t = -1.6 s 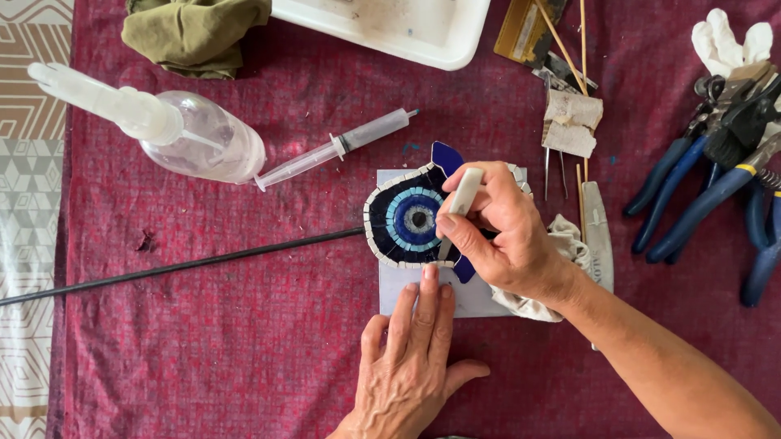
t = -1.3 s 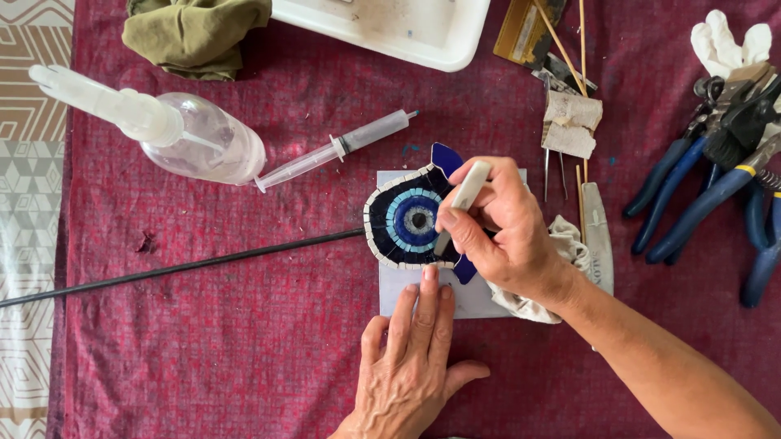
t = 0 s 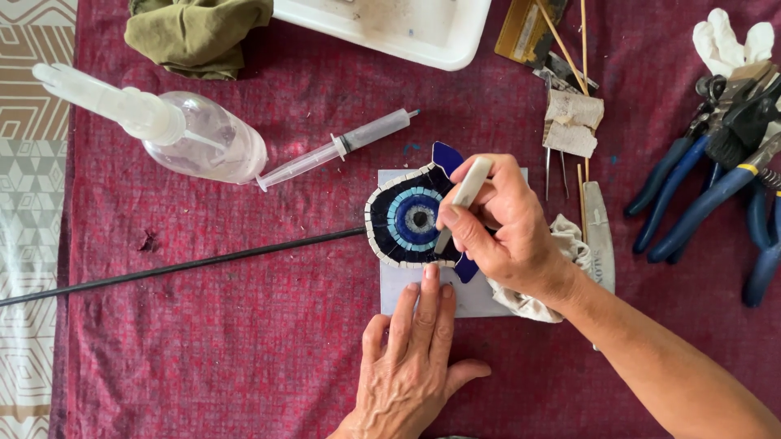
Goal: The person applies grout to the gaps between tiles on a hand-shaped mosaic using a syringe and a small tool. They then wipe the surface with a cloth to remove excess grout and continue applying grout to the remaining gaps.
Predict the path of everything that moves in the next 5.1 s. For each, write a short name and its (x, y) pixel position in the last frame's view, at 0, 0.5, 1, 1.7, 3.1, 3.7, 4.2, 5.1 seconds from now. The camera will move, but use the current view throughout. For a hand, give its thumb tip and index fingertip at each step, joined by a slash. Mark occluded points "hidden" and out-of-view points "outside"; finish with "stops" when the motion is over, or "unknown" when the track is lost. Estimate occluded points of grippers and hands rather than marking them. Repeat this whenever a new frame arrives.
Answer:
small white-handled scraper tool: (464, 201) (465, 199) (465, 204) (463, 205) (477, 310) (472, 302) stops
right hand: (445, 211)/(457, 185) (448, 208)/(459, 180) (445, 212)/(460, 188) (448, 215)/(460, 190) (447, 297)/(469, 307) (444, 291)/(461, 299) (444, 289)/(464, 301) (440, 297)/(460, 298)

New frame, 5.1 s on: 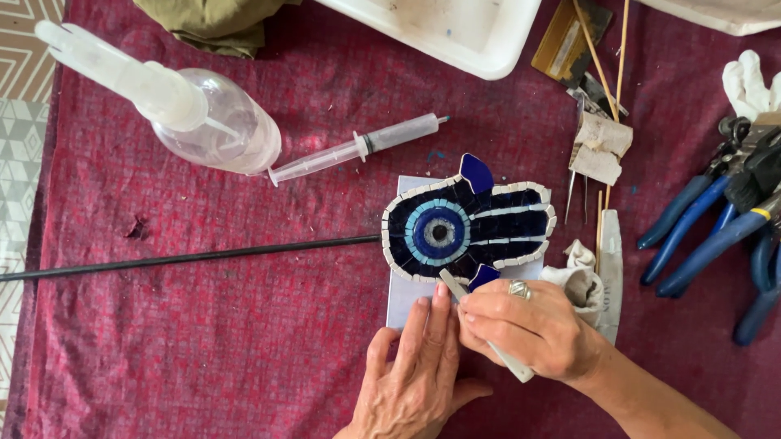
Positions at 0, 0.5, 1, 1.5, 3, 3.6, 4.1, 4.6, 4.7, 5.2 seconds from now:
small white-handled scraper tool: (484, 326) (487, 325) (490, 324) (491, 322) (503, 331) (497, 323) (505, 336) (494, 331) stops
right hand: (452, 319)/(474, 322) (456, 310)/(478, 325) (460, 308)/(479, 324) (460, 304)/(478, 319) (474, 312)/(491, 326) (469, 306)/(485, 319) (476, 319)/(491, 329) (464, 318)/(482, 328) (459, 317)/(481, 327) (461, 311)/(481, 324)

